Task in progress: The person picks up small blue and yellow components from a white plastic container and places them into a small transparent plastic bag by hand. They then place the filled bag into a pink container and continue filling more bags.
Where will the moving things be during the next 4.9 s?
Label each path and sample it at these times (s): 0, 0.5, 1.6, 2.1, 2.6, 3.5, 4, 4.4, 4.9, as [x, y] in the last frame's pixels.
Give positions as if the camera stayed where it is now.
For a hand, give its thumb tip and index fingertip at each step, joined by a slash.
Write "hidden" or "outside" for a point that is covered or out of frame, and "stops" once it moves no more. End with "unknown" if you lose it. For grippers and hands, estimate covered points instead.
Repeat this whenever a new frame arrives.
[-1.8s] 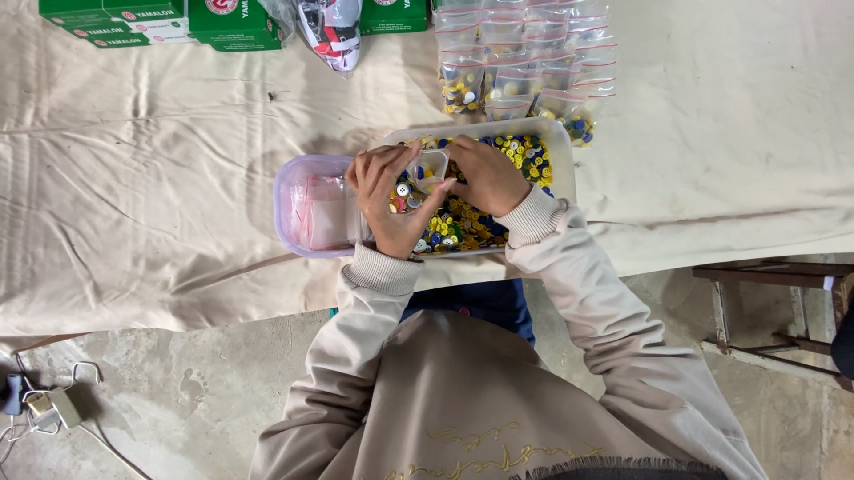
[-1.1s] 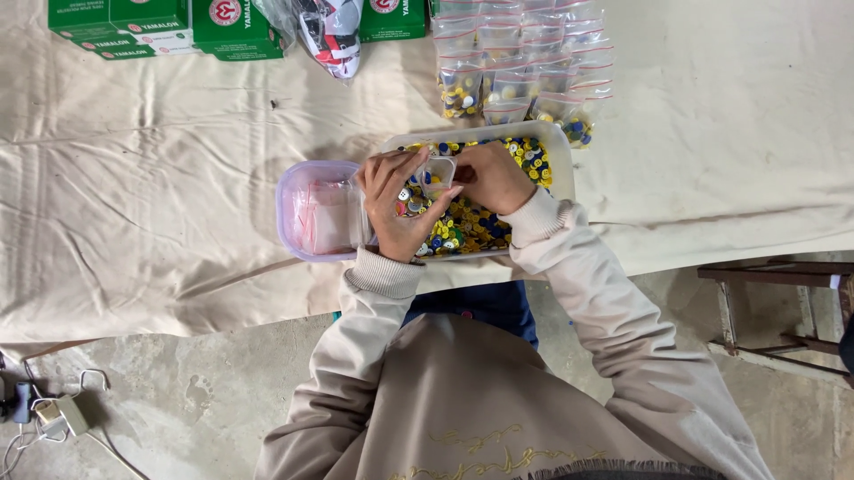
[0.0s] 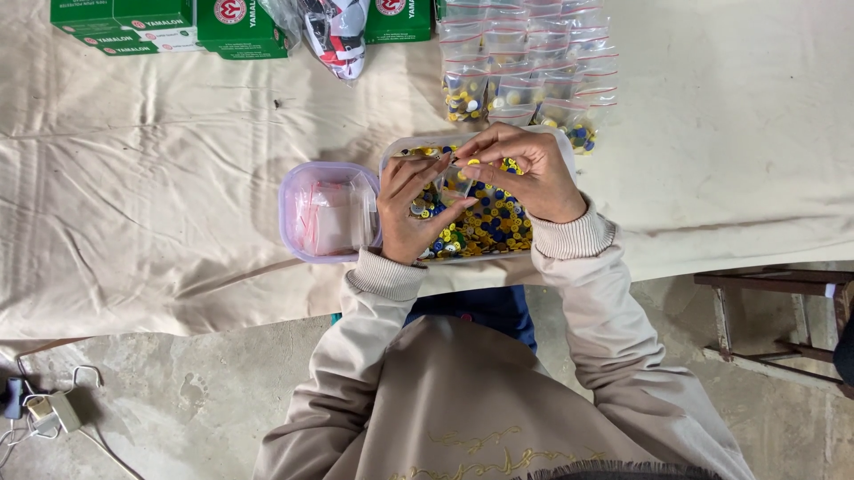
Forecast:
small clear zip bag: [452, 184] [441, 177] [431, 174] [452, 180] [456, 185] [439, 174] [431, 171] [434, 172] [452, 180]
small yellow button: [474, 163] [439, 181] [429, 178] hidden hidden hidden hidden hidden hidden
small blue button: hidden hidden [458, 175] [483, 166] [475, 176] [437, 178] [430, 175] [433, 177] hidden
left hand: [469, 193]/[447, 158] [458, 188]/[431, 152] [452, 180]/[421, 147] [471, 189]/[448, 154] [474, 196]/[455, 159] [459, 185]/[430, 148] [451, 178]/[421, 146] [453, 179]/[426, 146] [471, 189]/[449, 150]
right hand: [462, 172]/[461, 165] [471, 151]/[470, 138] [456, 181]/[458, 169] [481, 178]/[480, 155] [468, 195]/[467, 169] [474, 140]/[470, 117] [460, 192]/[450, 179] [458, 190]/[465, 187] [488, 149]/[491, 127]

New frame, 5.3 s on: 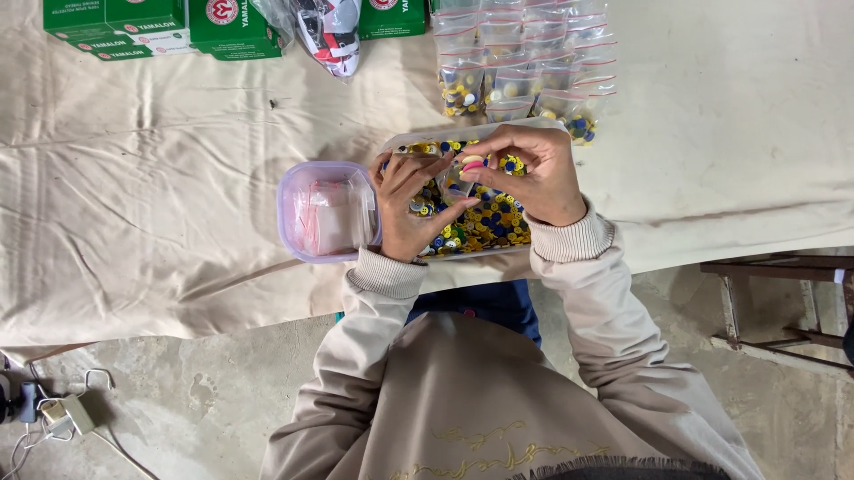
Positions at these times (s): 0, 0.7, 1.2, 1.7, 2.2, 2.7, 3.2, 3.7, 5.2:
small clear zip bag: [455, 183] [455, 185] [454, 183] [437, 174] [434, 172] [440, 174] [451, 180] [452, 178] [443, 174]
pink and cream buttons: [472, 163] [473, 162] [450, 190] [433, 179] [431, 178] [438, 184] [448, 188] hidden hidden
cream button: hidden hidden hidden hidden hidden [465, 156] [460, 160] [454, 177] hidden
left hand: [472, 193]/[453, 157] [472, 192]/[452, 157] [473, 192]/[451, 156] [458, 180]/[431, 144] [454, 175]/[426, 145] [459, 179]/[432, 148] [467, 185]/[445, 151] [468, 187]/[444, 147] [460, 182]/[432, 145]
right hand: [460, 175]/[465, 149] [461, 172]/[463, 156] [465, 163]/[464, 155] [465, 147]/[465, 139] [451, 186]/[457, 182] [468, 157]/[465, 152] [465, 159]/[460, 152] [472, 153]/[469, 137] [478, 140]/[476, 138]

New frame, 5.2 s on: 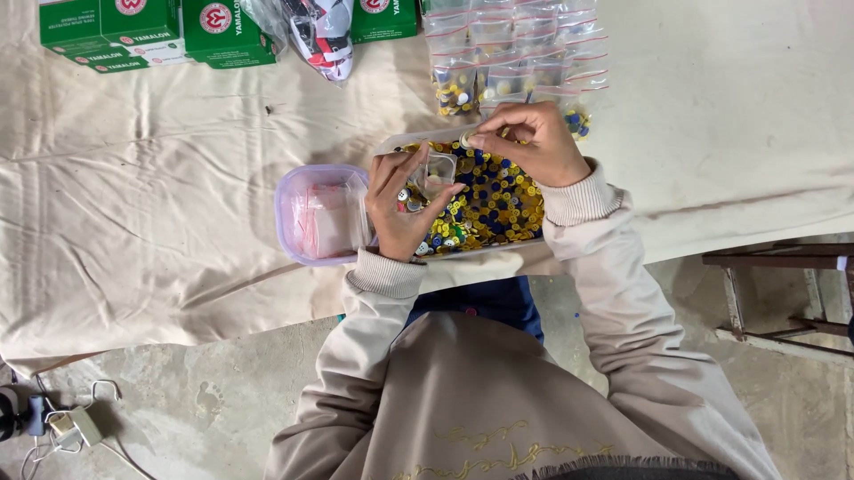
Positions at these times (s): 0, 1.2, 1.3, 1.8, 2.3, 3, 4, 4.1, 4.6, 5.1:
small clear zip bag: [438, 173] [444, 175] [444, 174] [453, 165] [462, 179] [462, 182] [466, 185] [463, 191] [457, 79] [461, 98]
white button: [466, 141] [450, 152] [453, 162] [455, 173] hidden hidden hidden hidden hidden hidden
left hand: [456, 181]/[426, 145] [461, 182]/[434, 147] [461, 181]/[434, 146] [469, 186]/[434, 127] [472, 189]/[468, 191] [463, 174]/[478, 167] [472, 178]/[476, 187] [477, 174]/[476, 197] [351, 177]/[337, 167] [314, 210]/[311, 216]
right hand: [472, 139]/[470, 137] [461, 149]/[456, 149] [461, 150]/[455, 148] [463, 165]/[458, 150] [458, 173]/[463, 165] [460, 166]/[460, 152] [471, 171]/[473, 164] [466, 173]/[465, 152] [455, 58]/[453, 54] [464, 78]/[464, 77]

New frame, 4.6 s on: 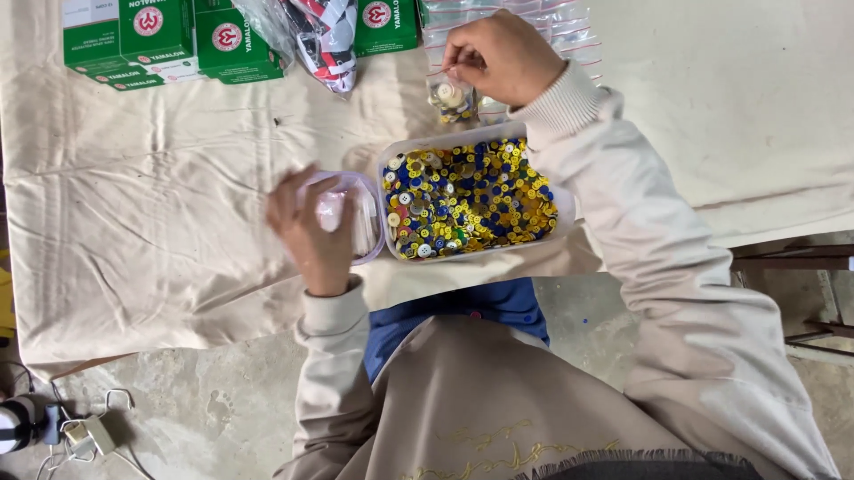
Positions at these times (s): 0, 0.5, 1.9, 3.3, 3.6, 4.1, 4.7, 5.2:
small clear zip bag: [451, 93] [458, 111] stops
small clear zip bag: hidden hidden [434, 187] [464, 196] [465, 198] [467, 194] [457, 191] [433, 174]
left hand: [352, 189]/[338, 180] [317, 221]/[314, 228] [443, 191]/[428, 170] [444, 197]/[454, 168] [442, 201]/[453, 178] [436, 201]/[427, 162] [460, 194]/[457, 178] [444, 183]/[422, 156]
right hand: [448, 74]/[446, 70] [459, 92]/[459, 91] [448, 207]/[464, 180] [478, 202]/[475, 200] [480, 210]/[482, 195] [497, 200]/[498, 193] [459, 195]/[464, 186] [451, 208]/[454, 195]

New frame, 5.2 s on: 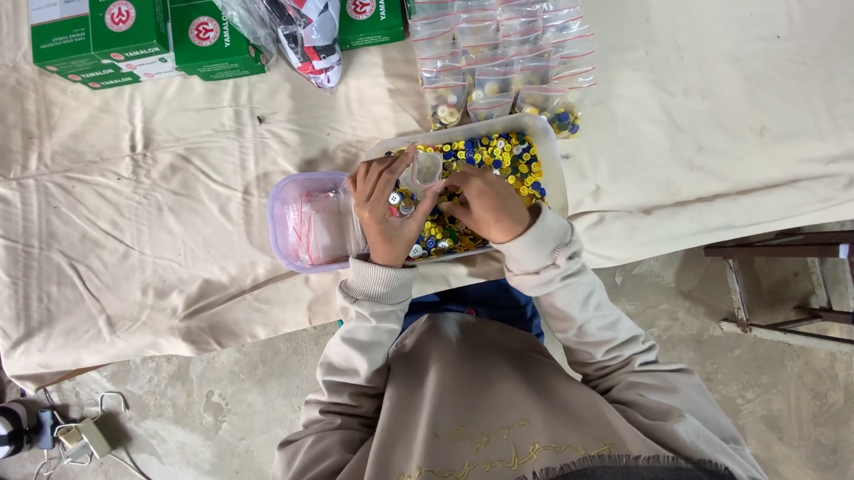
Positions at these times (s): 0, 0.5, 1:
small clear zip bag: [424, 169] [429, 176] [436, 183]
left hand: [436, 178]/[413, 151] [446, 186]/[418, 157] [458, 194]/[430, 160]
right hand: [445, 203]/[448, 189] [447, 202]/[453, 200] [453, 169]/[457, 163]

